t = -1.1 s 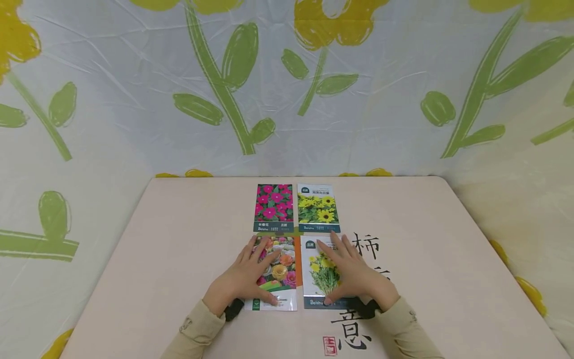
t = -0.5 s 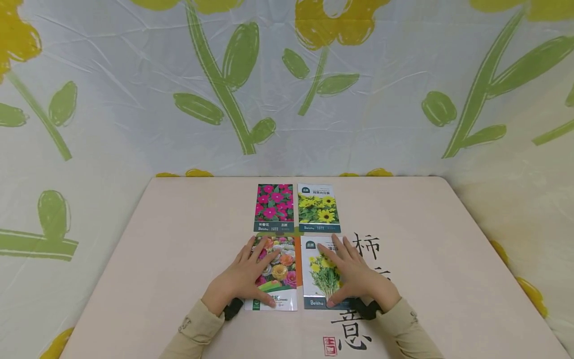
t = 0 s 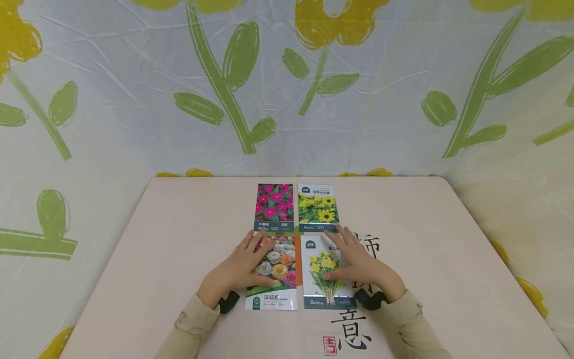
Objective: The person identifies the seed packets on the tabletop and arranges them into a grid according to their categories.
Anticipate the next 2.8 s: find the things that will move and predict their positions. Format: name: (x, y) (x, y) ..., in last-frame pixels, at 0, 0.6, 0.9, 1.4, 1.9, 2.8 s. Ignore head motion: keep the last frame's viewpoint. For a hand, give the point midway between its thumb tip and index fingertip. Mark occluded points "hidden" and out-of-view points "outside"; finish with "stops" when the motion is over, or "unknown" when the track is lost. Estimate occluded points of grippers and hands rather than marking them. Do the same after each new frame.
left hand: (285, 262) (275, 215) (281, 209) stops
right hand: (334, 253) (343, 211) (338, 206) (332, 209) unknown

